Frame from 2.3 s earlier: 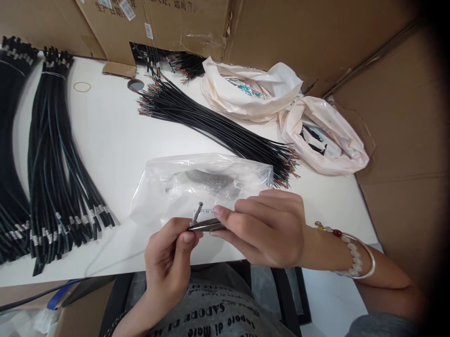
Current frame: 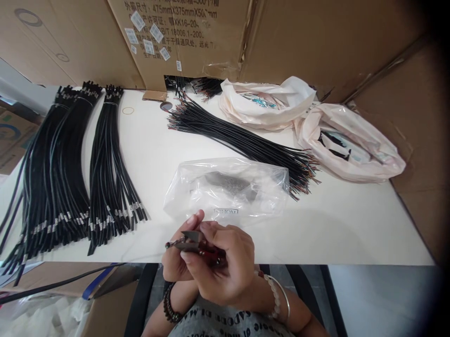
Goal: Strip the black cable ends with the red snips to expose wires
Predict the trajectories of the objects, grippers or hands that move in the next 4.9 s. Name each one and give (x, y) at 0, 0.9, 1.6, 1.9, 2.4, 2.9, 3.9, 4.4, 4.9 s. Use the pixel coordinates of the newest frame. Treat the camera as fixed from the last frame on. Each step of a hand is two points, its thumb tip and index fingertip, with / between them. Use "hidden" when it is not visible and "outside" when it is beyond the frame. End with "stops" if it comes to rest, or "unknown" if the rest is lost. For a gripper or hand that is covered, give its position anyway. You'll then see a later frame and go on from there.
red-handled snips: (202, 247) (198, 242) (199, 239) (199, 241) (204, 237) (235, 202) (232, 192) stops
single black cable: (180, 244) hidden (175, 230) (171, 232) (175, 230) (204, 201) (209, 193) stops
right hand: (191, 246)/(198, 231) (186, 245)/(193, 233) (188, 242)/(195, 230) (186, 242)/(193, 236) (186, 242)/(195, 235) (221, 205)/(230, 199) (217, 195)/(232, 199) (211, 198)/(233, 198) (213, 193)/(233, 194)

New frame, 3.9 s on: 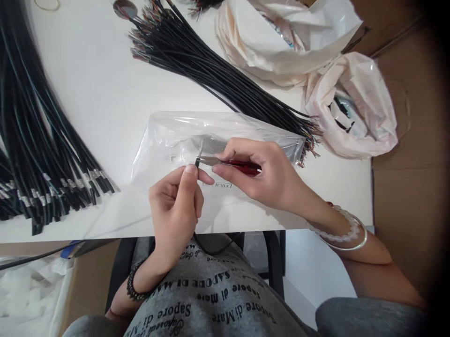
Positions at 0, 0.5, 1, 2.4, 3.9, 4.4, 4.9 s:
red-handled snips: (231, 164) (225, 162) (229, 160) (228, 236) (212, 254) (212, 256) (213, 259)
single black cable: (197, 165) (196, 163) (200, 161) (178, 246) hidden (177, 260) hidden
left hand: (193, 162)/(209, 186) (192, 162)/(209, 184) (197, 158)/(210, 177) (169, 240)/(187, 255) unknown
right hand: (210, 168)/(229, 174) (202, 173)/(231, 173) (205, 165)/(231, 166) (206, 271)/(216, 224) (205, 247)/(209, 242) (208, 248)/(210, 244) (200, 255)/(213, 251)

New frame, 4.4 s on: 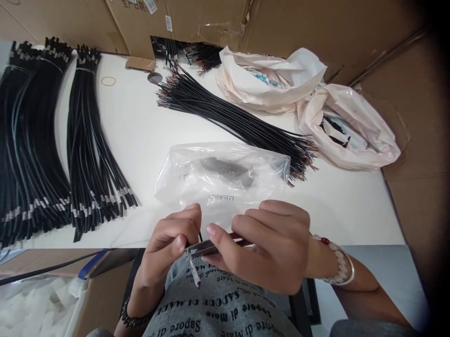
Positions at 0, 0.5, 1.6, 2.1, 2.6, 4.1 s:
red-handled snips: (214, 245) (215, 248) (227, 245) (272, 237) (232, 212) (228, 180)
single black cable: (188, 249) hidden (198, 241) (211, 203) (202, 207) (202, 182)
right hand: (211, 240)/(213, 235) (206, 247)/(215, 241) (223, 240)/(231, 238) (251, 231)/(264, 216) (225, 219)/(229, 198) (211, 184)/(229, 186)

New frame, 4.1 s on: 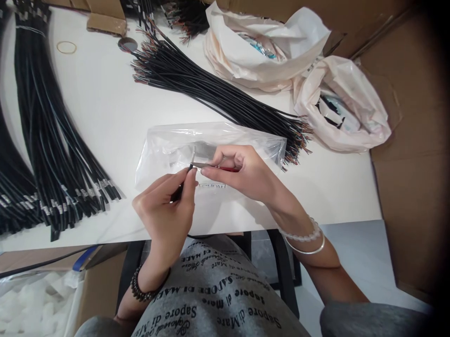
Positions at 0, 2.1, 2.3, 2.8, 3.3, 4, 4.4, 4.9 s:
red-handled snips: (218, 167) (191, 202) (214, 182) (212, 156) (213, 152) (217, 194) (212, 198) (212, 200)
single black cable: (188, 170) hidden (173, 191) (181, 194) (178, 190) (168, 203) (171, 204) (172, 204)
blue and silver foil wrap: hidden hidden hidden hidden (178, 156) (164, 173) (166, 174) (168, 174)
right hand: (198, 172)/(219, 173) (185, 202)/(208, 201) (195, 189)/(217, 187) (152, 179)/(182, 165) (164, 174)/(191, 172) (198, 206)/(207, 199) (192, 208)/(200, 205) (191, 204)/(205, 209)

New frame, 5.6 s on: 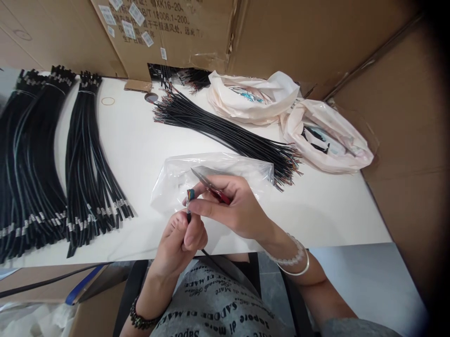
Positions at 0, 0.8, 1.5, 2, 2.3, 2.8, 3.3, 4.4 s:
red-handled snips: (214, 189) (243, 218) (245, 183) (261, 154) (267, 141) (251, 193) (244, 184) (272, 214)
single black cable: (189, 219) (199, 217) (186, 285) (155, 254) (213, 249) (227, 269) (216, 254) (212, 267)
blue and silver foil wrap: (191, 195) (216, 206) (220, 181) hidden hidden hidden hidden hidden
left hand: (186, 210)/(182, 241) (198, 224)/(202, 209) (180, 262)/(171, 312) (43, 221)/(106, 246) (159, 216)/(184, 234) (207, 220)/(208, 238) stops
right hand: (182, 207)/(188, 200) (207, 219)/(225, 225) (212, 184)/(221, 196) (279, 59)/(289, 56) (253, 133)/(244, 122) (218, 218)/(220, 205) (219, 199)/(210, 198) (226, 215)/(235, 214)

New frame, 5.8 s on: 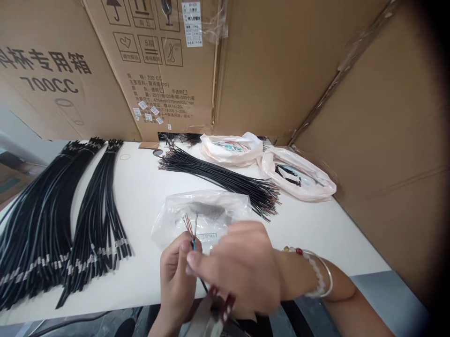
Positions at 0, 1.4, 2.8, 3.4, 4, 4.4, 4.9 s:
red-handled snips: (219, 309) (229, 236) (208, 273) (193, 290) (204, 232) stops
single black cable: (198, 271) (199, 270) (185, 258) (180, 249) (179, 246) (183, 251) (185, 249)
left hand: (188, 237)/(193, 263) (191, 241)/(199, 243) (179, 235)/(186, 245) (164, 233)/(186, 253) (183, 240)/(182, 272) (192, 244)/(198, 266) (194, 241)/(199, 266)
right hand: (201, 264)/(195, 277) (202, 235)/(197, 241) (191, 250)/(184, 254) (187, 260)/(180, 258) (202, 238)/(202, 222) (189, 226)/(201, 240) (190, 230)/(206, 241)

